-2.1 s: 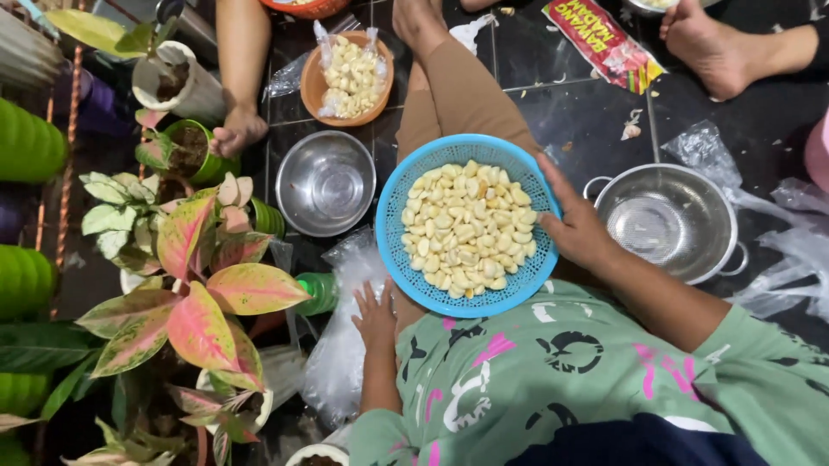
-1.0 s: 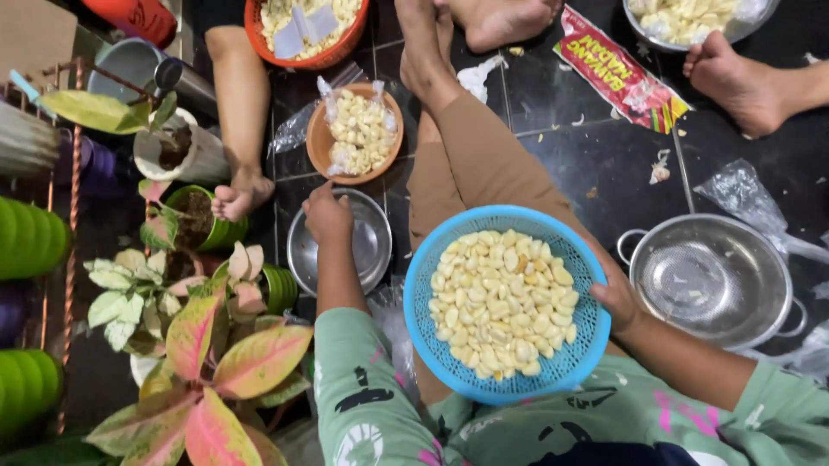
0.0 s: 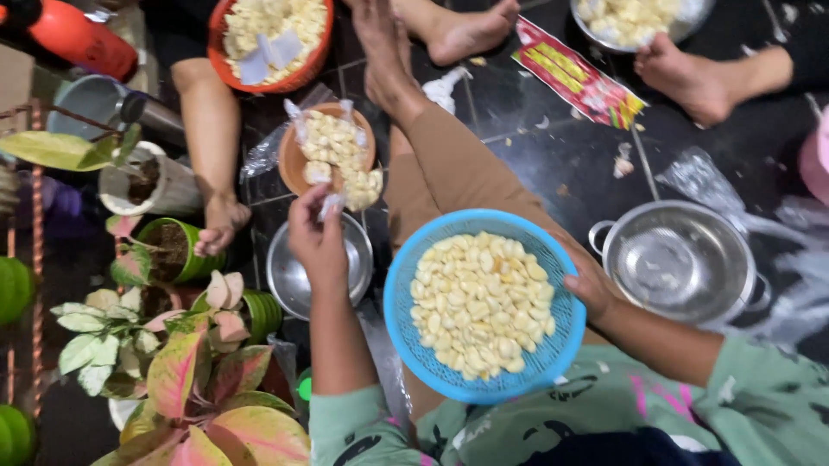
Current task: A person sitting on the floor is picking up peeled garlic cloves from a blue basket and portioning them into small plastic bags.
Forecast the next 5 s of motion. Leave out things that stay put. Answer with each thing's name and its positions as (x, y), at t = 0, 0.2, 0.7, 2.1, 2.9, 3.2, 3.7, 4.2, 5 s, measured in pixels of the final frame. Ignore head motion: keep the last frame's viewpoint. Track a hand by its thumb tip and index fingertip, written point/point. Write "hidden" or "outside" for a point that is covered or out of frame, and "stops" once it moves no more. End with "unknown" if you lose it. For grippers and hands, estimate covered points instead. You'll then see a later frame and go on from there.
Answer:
blue plastic basket of peeled garlic: (483, 307) (476, 314) (503, 362) stops
small clear plastic garlic bag: (355, 190) (421, 304) (519, 394) (534, 413) (557, 423) (551, 413) (556, 405) (543, 428) (520, 421)
left hand: (341, 210)/(327, 190) (386, 300)/(371, 279) (498, 392)/(489, 381) (522, 394)/(505, 401) (575, 422)/(563, 404) (548, 405)/(531, 396) (545, 410)/(532, 396) (533, 395)/(503, 382) (536, 411)/(522, 392)
right hand: (462, 189)/(464, 147) (560, 299)/(536, 259) (572, 378)/(563, 353) (535, 397)/(528, 385) (575, 398)/(566, 393) (561, 397)/(563, 395) (553, 386)/(558, 389) (550, 381)/(555, 388) (538, 391)/(548, 405)

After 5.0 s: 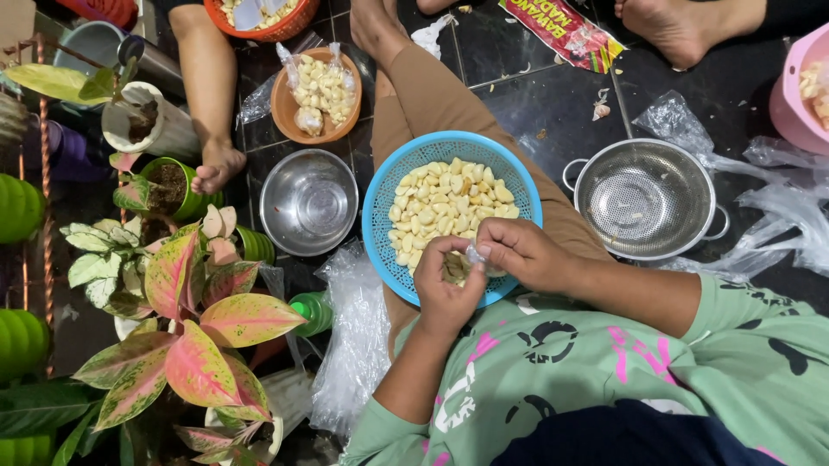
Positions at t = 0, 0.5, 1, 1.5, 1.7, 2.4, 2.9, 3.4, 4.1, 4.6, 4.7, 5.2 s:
small clear plastic garlic bag: (462, 265) (486, 273) (478, 268) (486, 258) (491, 258) (457, 268) (520, 214) (485, 201) (442, 231) (438, 225) (436, 223) (430, 224)
left hand: (478, 261)/(467, 244) (477, 263)/(476, 262) (471, 255)/(474, 253) (495, 276)/(488, 258) (482, 265)/(490, 260) (432, 248)/(430, 245) (270, 286)/(267, 273) (405, 267)/(379, 229) (413, 230)/(410, 234) (405, 231)/(396, 232) (403, 232)/(394, 233) (425, 247)/(389, 198)
right hand: (481, 244)/(491, 260) (484, 242)/(493, 257) (483, 265)/(475, 247) (558, 161)/(557, 169) (576, 162)/(561, 153) (472, 276)/(468, 261) (552, 196)/(536, 182) (482, 215)/(484, 176) (454, 220)/(452, 212) (455, 188)/(456, 186) (456, 190)/(459, 188) (461, 193)/(468, 185)

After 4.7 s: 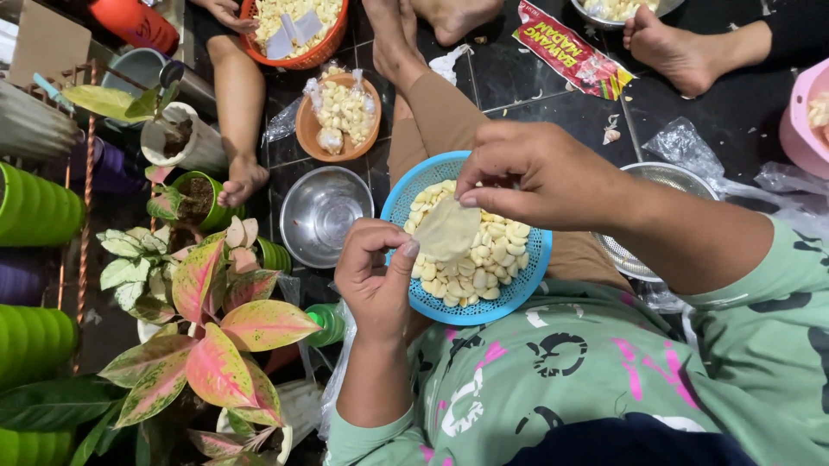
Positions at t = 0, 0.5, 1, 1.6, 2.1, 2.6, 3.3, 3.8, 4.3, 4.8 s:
blue plastic basket of peeled garlic: (466, 238) (466, 238) (466, 238) (466, 238) (466, 238) (457, 221) (472, 224) (481, 248) (465, 238) (465, 247)
small clear plastic garlic bag: (447, 229) (441, 229) (454, 212) (431, 277) (351, 277) hidden hidden hidden hidden hidden
small clear plastic garlic bag: hidden hidden hidden hidden hidden hidden (348, 87) (358, 97) (375, 121) (483, 293)
left hand: (415, 237)/(407, 239) (436, 252)/(403, 206) (422, 270)/(405, 244) (452, 291)/(439, 285) (359, 313)/(352, 280) (377, 275)/(366, 279) (375, 99)/(368, 80) (363, 104)/(360, 98) (354, 137)/(324, 111) (493, 295)/(484, 277)
right hand: (466, 199)/(470, 197) (471, 200)/(478, 194) (501, 167)/(523, 158) (488, 281)/(495, 271) (541, 213)/(538, 200) (551, 200)/(528, 185) (502, 100)/(467, 94) outside (441, 80)/(457, 30) (500, 290)/(499, 273)

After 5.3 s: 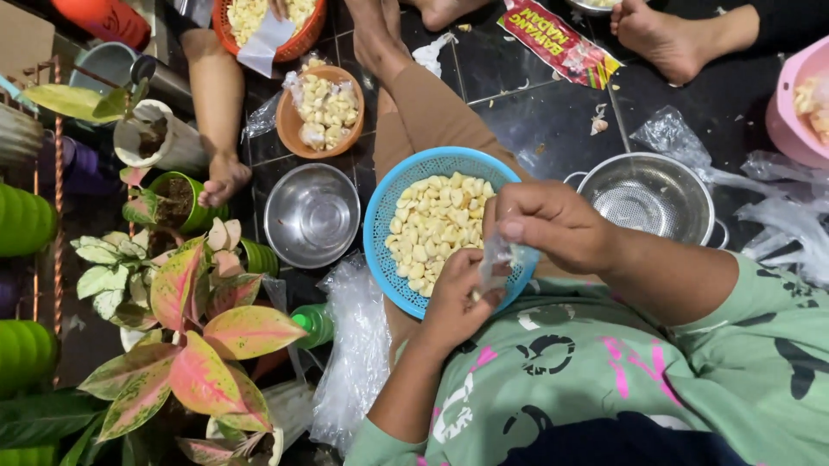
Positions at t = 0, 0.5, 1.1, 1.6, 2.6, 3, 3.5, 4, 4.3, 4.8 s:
small clear plastic garlic bag: (491, 269) (456, 264) (568, 197) (576, 156) (468, 215) (445, 227) (444, 223) (373, 255) (360, 314) hidden
left hand: (503, 292)/(500, 271) (430, 257)/(442, 239) (277, 285)/(271, 272) (442, 266)/(444, 235) (453, 265)/(452, 235) (440, 250)/(412, 209) (428, 244)/(400, 218) (379, 291)/(377, 280) (367, 336)/(358, 310) (362, 359)/(354, 341)
right hand: (508, 218)/(513, 239) (461, 285)/(448, 246) (585, 179)/(559, 174) (555, 196)/(559, 96) (483, 227)/(457, 192) (453, 246)/(431, 201) (455, 190)/(461, 183) (450, 219)/(422, 158) (448, 286)/(421, 249) (503, 255)/(485, 222)

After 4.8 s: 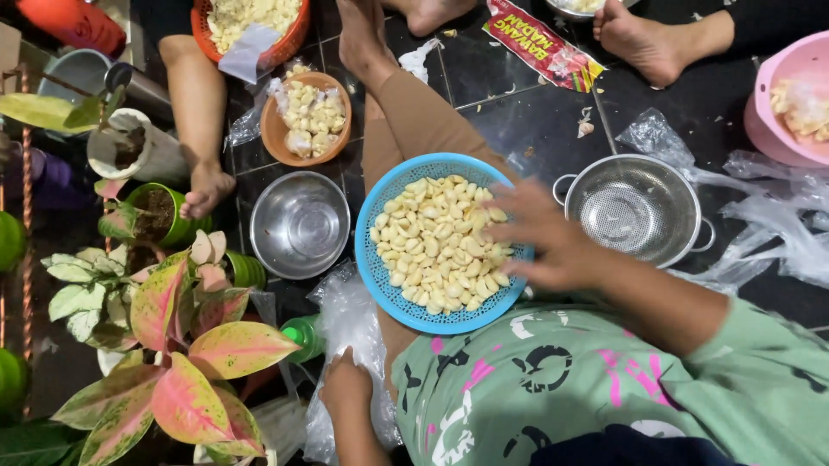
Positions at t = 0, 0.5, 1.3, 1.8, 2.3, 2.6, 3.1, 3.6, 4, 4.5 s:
blue plastic basket of peeled garlic: (443, 243) (443, 243) (443, 243) (452, 247) (544, 245) (595, 235) (593, 236) (538, 219) (441, 175) (413, 155)
steel colander with two handles: (632, 215) (630, 214) (697, 174) stops
left hand: (358, 368)/(350, 349) (387, 354)/(385, 334) (383, 361)/(382, 340) (409, 314)/(413, 294) (460, 339)/(459, 292) (490, 337)/(501, 285) (444, 220)/(439, 194) (442, 210)/(435, 223) (326, 182)/(358, 157) (368, 168)/(353, 159)
right hand: (503, 263)/(485, 230) (679, 192)/(685, 184) (629, 197)/(629, 185) (508, 253)/(508, 215) (633, 257)/(613, 220) (690, 237)/(665, 220) (681, 250)/(663, 208) (624, 232)/(617, 176) (501, 162)/(497, 125) (445, 124)/(454, 104)

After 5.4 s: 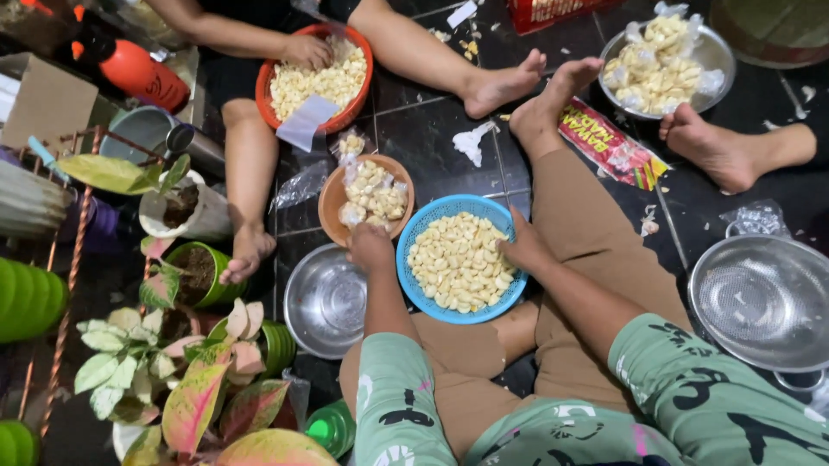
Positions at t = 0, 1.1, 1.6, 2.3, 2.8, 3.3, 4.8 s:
small clear plastic garlic bag: (372, 223) (493, 312) (477, 304) (540, 245) (474, 275) (467, 281) (345, 437)
left hand: (381, 227)/(376, 233) (493, 324)/(496, 285) (464, 290)/(484, 282) (355, 285)/(354, 277) (471, 288)/(457, 264) (449, 286)/(447, 282) outside/(321, 438)
right hand: (499, 237)/(513, 204) (500, 289)/(500, 287) (489, 287)/(475, 294) (540, 244)/(552, 224) (474, 288)/(476, 252) (476, 278)/(471, 273) (517, 292)/(509, 274)

